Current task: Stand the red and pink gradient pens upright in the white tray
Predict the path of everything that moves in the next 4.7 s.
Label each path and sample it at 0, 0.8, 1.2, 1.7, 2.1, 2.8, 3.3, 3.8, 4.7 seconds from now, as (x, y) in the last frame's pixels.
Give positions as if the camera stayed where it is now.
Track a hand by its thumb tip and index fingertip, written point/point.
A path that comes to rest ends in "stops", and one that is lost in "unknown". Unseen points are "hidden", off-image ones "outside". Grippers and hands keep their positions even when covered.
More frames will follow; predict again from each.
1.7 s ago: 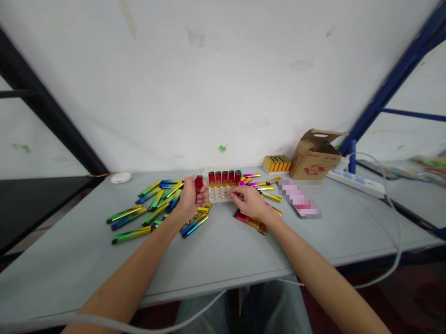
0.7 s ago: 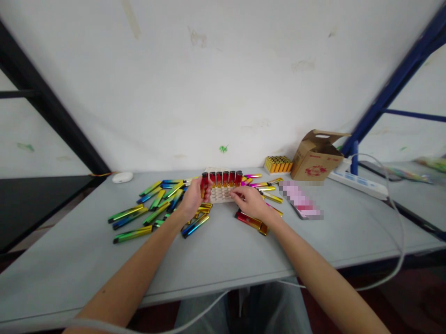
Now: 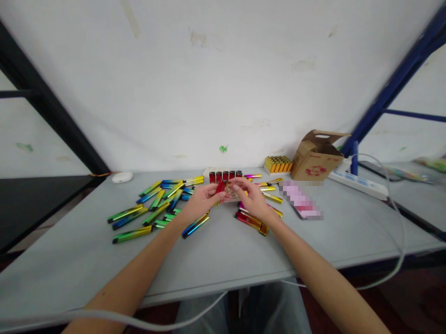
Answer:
red-gold gradient pen: (221, 187) (237, 179) stops
red-gold gradient pen: (247, 220) (247, 220) (247, 220) (247, 220) (247, 220) (236, 225) (228, 199) (249, 185) (248, 189)
left hand: (228, 194)/(230, 191) (215, 187)/(214, 178) (217, 195)/(209, 178) (217, 197)/(213, 183) (216, 196)/(213, 182) (216, 197)/(212, 179) (216, 196)/(213, 187) stops
right hand: (234, 187)/(229, 184) (238, 183)/(237, 179) (238, 186)/(235, 181) (239, 184)/(234, 175) (241, 185)/(238, 182) (233, 230)/(238, 226) (229, 191)/(226, 193) (251, 171)/(250, 190) (246, 180)/(249, 194)

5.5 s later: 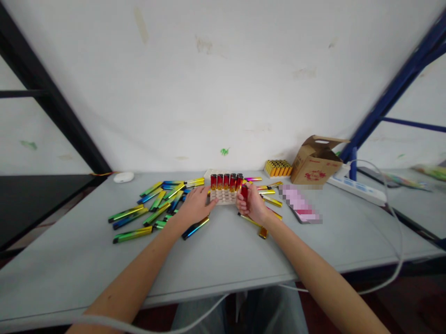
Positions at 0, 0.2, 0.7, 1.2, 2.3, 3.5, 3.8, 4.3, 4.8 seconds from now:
white tray: (225, 196) (225, 196) (225, 196) (225, 196) (225, 196) (225, 196) (227, 195) (227, 195) (240, 179)
red-gold gradient pen: (245, 193) (242, 190) (239, 189) (234, 188) (230, 183) (226, 187) stops
left hand: (216, 199)/(212, 188) (216, 199)/(212, 190) (216, 199)/(212, 192) (216, 199)/(212, 192) (217, 199)/(208, 188) (216, 199)/(211, 193) (216, 199)/(210, 193) (216, 199)/(213, 192) (210, 191)/(210, 188)
right hand: (244, 181)/(243, 197) (246, 180)/(239, 191) (234, 191)/(231, 188) (232, 192)/(228, 187) (229, 185)/(225, 175) (245, 186)/(244, 176) (234, 209)/(235, 181) (231, 205)/(235, 186) (241, 189)/(249, 170)

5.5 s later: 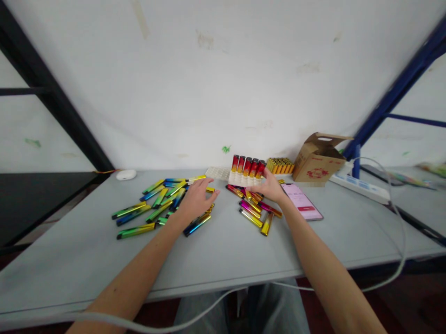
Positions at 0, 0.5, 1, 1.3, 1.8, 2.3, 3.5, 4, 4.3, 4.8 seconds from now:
white tray: (245, 179) (223, 194) (216, 195) (216, 195) (218, 195) (223, 196) stops
red-gold gradient pen: (234, 190) (236, 190) (238, 189) (239, 189) (241, 183) (252, 176) (257, 178) (256, 181) (253, 182) (250, 182)
left hand: (217, 192)/(213, 182) (219, 204)/(216, 179) (212, 205)/(206, 178) (212, 204)/(208, 179) (214, 204)/(211, 181) (220, 204)/(215, 183) stops
right hand: (246, 189)/(254, 170) (226, 206)/(231, 183) unknown

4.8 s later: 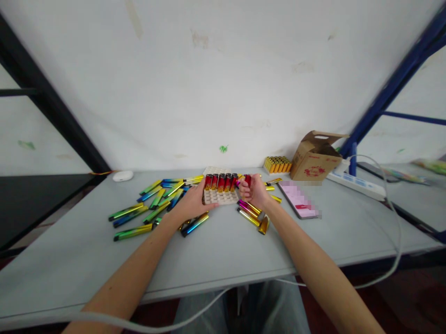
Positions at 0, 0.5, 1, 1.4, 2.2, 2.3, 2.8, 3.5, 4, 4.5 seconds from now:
red-gold gradient pen: (247, 182) (240, 183) (227, 188) (219, 188) (218, 182) (218, 183) (223, 185) stops
right hand: (245, 176)/(247, 184) (244, 174)/(239, 179) (228, 187)/(227, 184) (220, 192)/(217, 187) (218, 183)/(216, 177) (217, 184)/(215, 177) (233, 177)/(232, 165) (237, 182)/(231, 176) (236, 182)/(234, 180) (236, 183)/(235, 181)

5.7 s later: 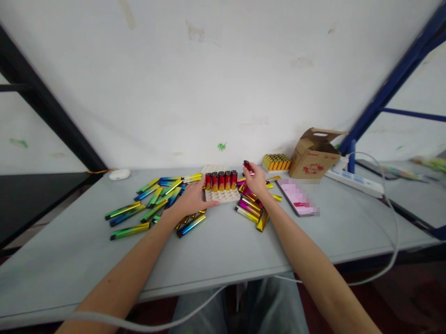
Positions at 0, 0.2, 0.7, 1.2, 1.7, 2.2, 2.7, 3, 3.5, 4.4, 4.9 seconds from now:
red-gold gradient pen: (249, 168) (250, 165) (251, 169) (246, 171) (243, 174) (244, 177) (239, 177) (237, 181) (233, 186) (223, 178) (218, 179)
right hand: (244, 168)/(242, 165) (245, 165)/(243, 162) (246, 169)/(244, 164) (244, 172)/(241, 170) (242, 167)/(240, 178) (245, 164)/(247, 183) (238, 168)/(241, 182) (234, 171)/(238, 185) (228, 175)/(233, 190) (225, 174)/(217, 175) (217, 179)/(217, 169)

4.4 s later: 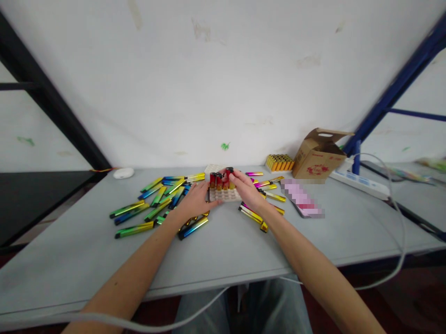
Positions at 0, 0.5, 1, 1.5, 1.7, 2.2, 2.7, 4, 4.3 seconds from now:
white tray: (225, 194) (222, 194) (216, 195) (217, 194) (217, 194) (215, 195) (225, 193) stops
red-gold gradient pen: (226, 177) (222, 178) (218, 180) stops
left hand: (221, 201)/(216, 186) (221, 200)/(217, 184) (221, 201)/(217, 187) (221, 201)/(217, 186) (221, 201)/(217, 186) (221, 200)/(217, 186) (220, 200)/(216, 184) (217, 198)/(211, 182) (211, 191)/(207, 179)
right hand: (229, 174)/(221, 174) (221, 179)/(221, 169) (214, 184)/(213, 179) (215, 182)/(215, 178) (215, 183)/(214, 179) (218, 185)/(211, 176) (242, 174)/(240, 169) (250, 185)/(248, 182) (253, 182)/(254, 176)

